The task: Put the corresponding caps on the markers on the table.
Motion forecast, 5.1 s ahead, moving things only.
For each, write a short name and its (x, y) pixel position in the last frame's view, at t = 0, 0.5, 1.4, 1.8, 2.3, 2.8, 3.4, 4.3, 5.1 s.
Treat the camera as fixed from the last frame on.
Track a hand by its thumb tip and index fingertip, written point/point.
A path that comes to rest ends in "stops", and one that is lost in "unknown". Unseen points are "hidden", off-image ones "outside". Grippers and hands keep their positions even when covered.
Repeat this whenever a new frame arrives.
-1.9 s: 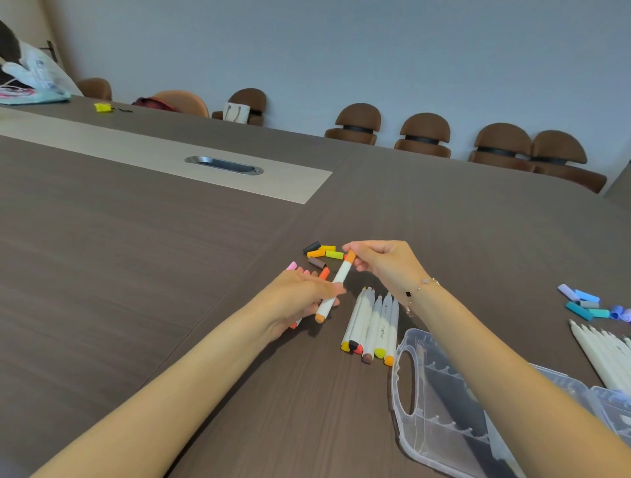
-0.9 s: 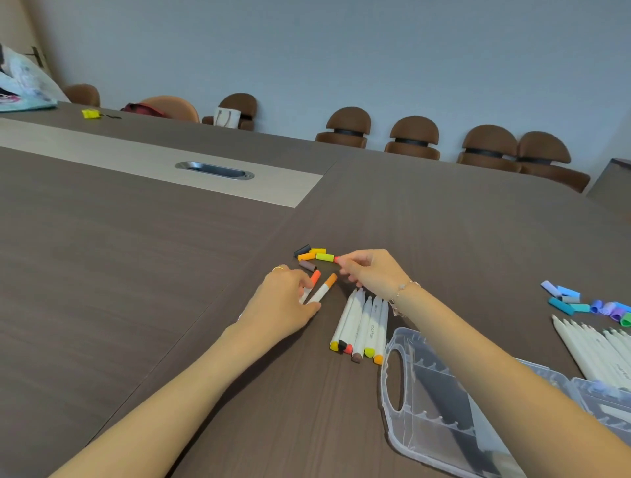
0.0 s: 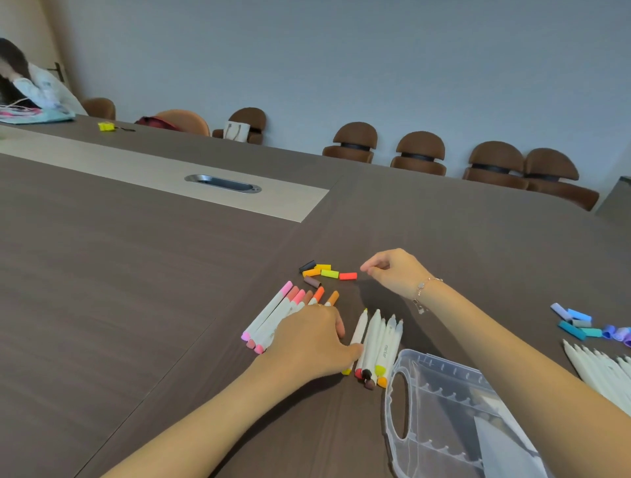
white marker with yellow end: (357, 340) (328, 313) (326, 296) (335, 313) (338, 313) (337, 314) (344, 326) hidden (301, 334)
yellow marker cap: (323, 267) (323, 267) (368, 256) (377, 272) (366, 276) (363, 281) (348, 281) (337, 299) (337, 299)
white marker with red end: (368, 345) (368, 345) (368, 345) (368, 345) (368, 345) (368, 345) (368, 345) (369, 333) (318, 287)
red marker cap: (348, 276) (348, 276) (348, 276) (348, 276) (348, 276) (348, 276) (348, 276) (348, 276) (363, 275)
left hand: (360, 337)/(344, 334) (323, 312)/(311, 322) (334, 304)/(335, 313) (342, 321)/(342, 329) (344, 321)/(345, 330) (347, 311)/(349, 318) (360, 322)/(350, 337) (375, 331)/(362, 341) (319, 296)/(310, 310)
right hand: (370, 264)/(359, 268) (347, 257)/(338, 257) (367, 256)/(364, 249) (381, 266)/(374, 257) (369, 266)/(361, 261) (366, 267)/(358, 268) (347, 263)/(338, 265) (405, 275)/(392, 278) (355, 272)/(352, 272)

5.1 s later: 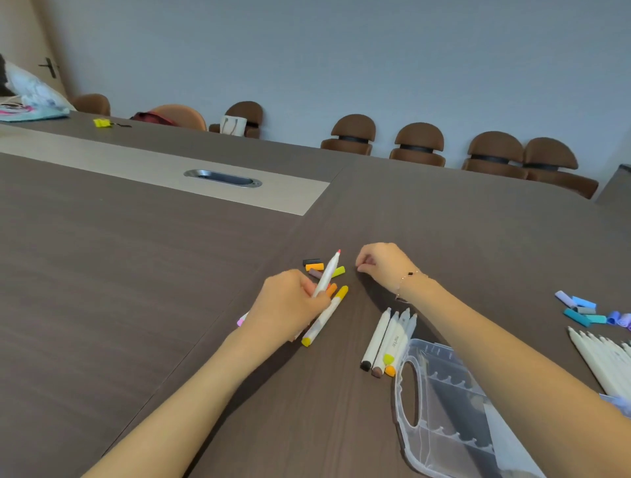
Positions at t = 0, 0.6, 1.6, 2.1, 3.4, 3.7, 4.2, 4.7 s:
white marker with red end: (325, 279) (350, 307) (350, 317) hidden (322, 335) stops
red marker cap: (369, 266) (380, 265) (366, 285) (347, 292) stops
white marker with black end: (377, 339) (377, 339) (377, 339) (376, 340) (284, 245) (336, 284) (356, 302) (353, 300)
black marker cap: (313, 261) (313, 261) (313, 261) (313, 261) hidden (370, 240) (388, 256) (372, 264)
left hand: (325, 288)/(317, 302) (351, 304)/(352, 312) (351, 306)/(349, 314) (381, 317)/(366, 318) (288, 245)/(290, 262) (339, 277)/(347, 289) (355, 292)/(364, 298) (356, 297)/(365, 305)
right hand: (360, 263)/(357, 264) (385, 254)/(379, 250) (365, 273)/(362, 274) (384, 260)/(378, 264) (312, 255)/(306, 250) (376, 233)/(371, 228) (395, 245)/(385, 243) (378, 255)/(365, 250)

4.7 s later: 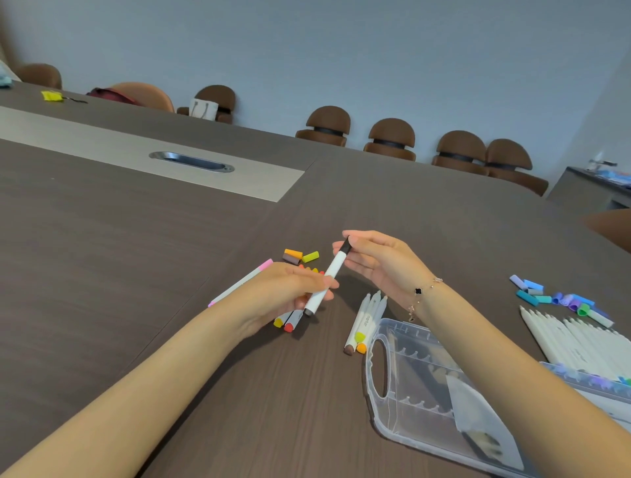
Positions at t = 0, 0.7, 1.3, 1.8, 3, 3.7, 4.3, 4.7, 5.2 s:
white marker with black end: (327, 279) (314, 310) (312, 314) (310, 317) (310, 317) (310, 317) (310, 317) (310, 317) hidden
black marker cap: (346, 246) (331, 275) stops
white marker with brown end: (359, 324) (359, 324) (360, 323) (330, 309) (327, 279) (333, 285) (332, 283) (333, 293) (335, 299)
brown marker cap: (291, 259) (291, 259) (291, 259) (291, 259) (367, 240) (372, 245) (373, 243) (360, 257) (358, 273)
left hand: (330, 278)/(339, 286) (313, 289)/(327, 288) (362, 312)/(350, 319) (327, 308)/(311, 319) (333, 275)/(335, 291) (338, 284)/(342, 296) (337, 280)/(342, 292) (343, 284)/(345, 295) (340, 290)/(340, 302)
right hand: (352, 238)/(340, 234) (332, 262)/(328, 259) (426, 249)/(416, 247) (397, 243)/(384, 245) (371, 235)/(359, 237) (382, 241)/(367, 242) (383, 237)/(367, 241) (362, 241)/(351, 253) (357, 254)/(358, 265)

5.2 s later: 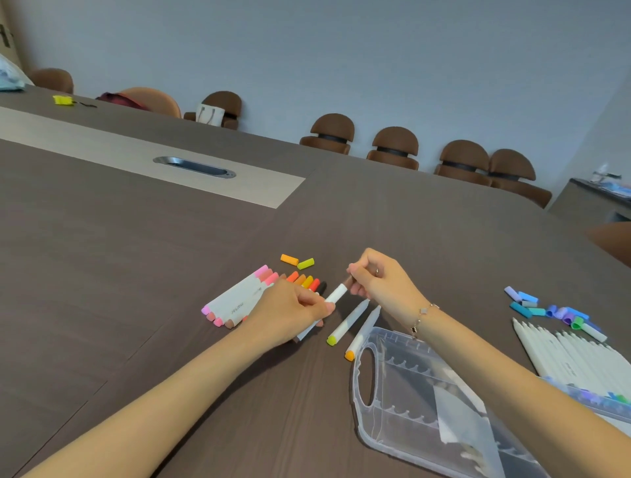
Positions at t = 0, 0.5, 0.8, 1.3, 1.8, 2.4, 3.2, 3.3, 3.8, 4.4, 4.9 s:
white marker with brown end: (325, 306) (333, 301) hidden hidden hidden hidden hidden (299, 304) stops
brown marker cap: (349, 281) (335, 288) (327, 291) stops
white marker with lime end: (348, 322) (348, 322) (341, 314) (336, 296) (344, 297) (339, 295) (320, 305) (324, 306) hidden hidden (317, 311)
lime marker cap: (306, 263) (306, 263) (306, 263) (371, 246) (376, 255) (359, 264) (332, 284) (338, 289) stops
white marker with orange end: (364, 333) (364, 333) (364, 333) (364, 333) (364, 333) (364, 333) (364, 333) (364, 333) (363, 333) (343, 320) (279, 248)
left hand: (331, 298)/(331, 310) (329, 299)/(328, 297) (341, 306)/(331, 308) (327, 301)/(323, 306) (343, 302)/(348, 310) (339, 295)/(345, 308) (329, 309)/(319, 297) (327, 309)/(313, 295) (358, 321)/(350, 319) (343, 320)/(329, 321) (282, 235)/(288, 250)
right hand: (349, 263)/(350, 274) (375, 264)/(363, 264) (322, 252)/(314, 249) (368, 242)/(366, 236) (382, 243)/(376, 250) (360, 252)/(357, 262) (382, 247)/(369, 252) (396, 251)/(381, 254) (429, 257)/(411, 260) (419, 260)/(405, 264) (300, 255)/(299, 253)

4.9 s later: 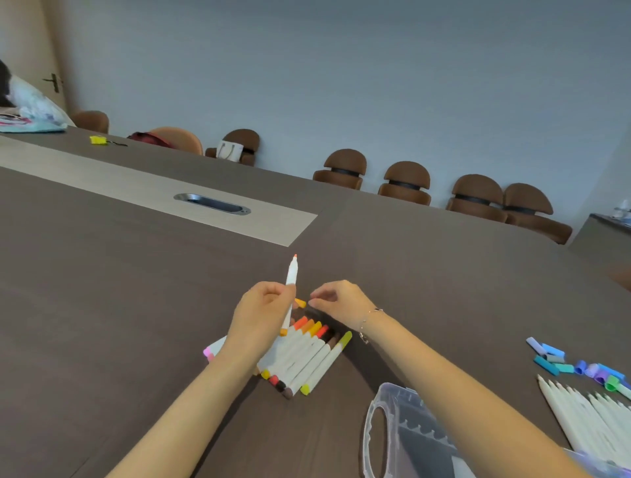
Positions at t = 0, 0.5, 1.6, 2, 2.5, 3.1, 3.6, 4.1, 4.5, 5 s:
white marker with orange end: (289, 294) (326, 333) (341, 356) (338, 349) (336, 366) stops
orange marker cap: (301, 303) (359, 280) (362, 324) (361, 327) (356, 344) stops
white marker with lavender end: hidden hidden hidden hidden (558, 416) (558, 416) (561, 417) (558, 417) (590, 400) (555, 384)
left hand: (292, 282)/(298, 298) (332, 320)/(333, 328) (349, 339)/(352, 352) (344, 350)/(338, 345) (356, 347)/(346, 342) (579, 390)/(567, 396) (559, 403)/(545, 408) (563, 410)/(549, 410) (597, 393)/(591, 405) (561, 379)/(551, 389)
right hand: (310, 299)/(309, 296) (359, 283)/(353, 275) (366, 307)/(360, 310) (399, 308)/(391, 297) outside outside outside outside (606, 360)/(593, 357) (581, 364)/(571, 354)

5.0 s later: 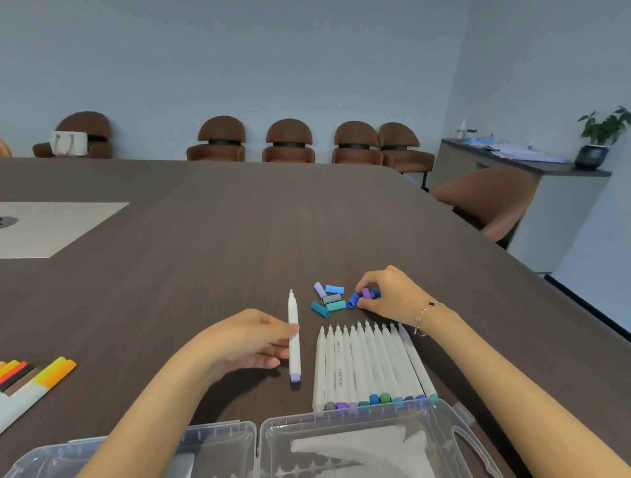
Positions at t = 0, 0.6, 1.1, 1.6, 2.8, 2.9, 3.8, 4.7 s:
white marker with lavender end: (294, 336) (291, 337) (299, 340) (302, 347) (297, 343) (297, 344) (293, 338) (302, 339)
lilac marker cap: (365, 298) (364, 298) (365, 297) (355, 285) (359, 283) (357, 279) (363, 301) hidden
pale lavender marker cap: (320, 290) (320, 290) (320, 290) (320, 290) (320, 290) (320, 290) (320, 290) (341, 283)
left hand: (303, 328)/(301, 340) (301, 323)/(296, 336) (309, 329)/(305, 336) (312, 339)/(308, 344) (307, 337)/(304, 341) (306, 338)/(303, 341) (301, 335)/(298, 336) (311, 338)/(314, 336)
right hand: (356, 295)/(353, 286) (362, 307)/(360, 295) (373, 296)/(365, 294) (359, 281)/(346, 282) (355, 279)/(348, 273) (355, 280)/(346, 272) (325, 278)/(323, 277) (346, 278)/(332, 279)

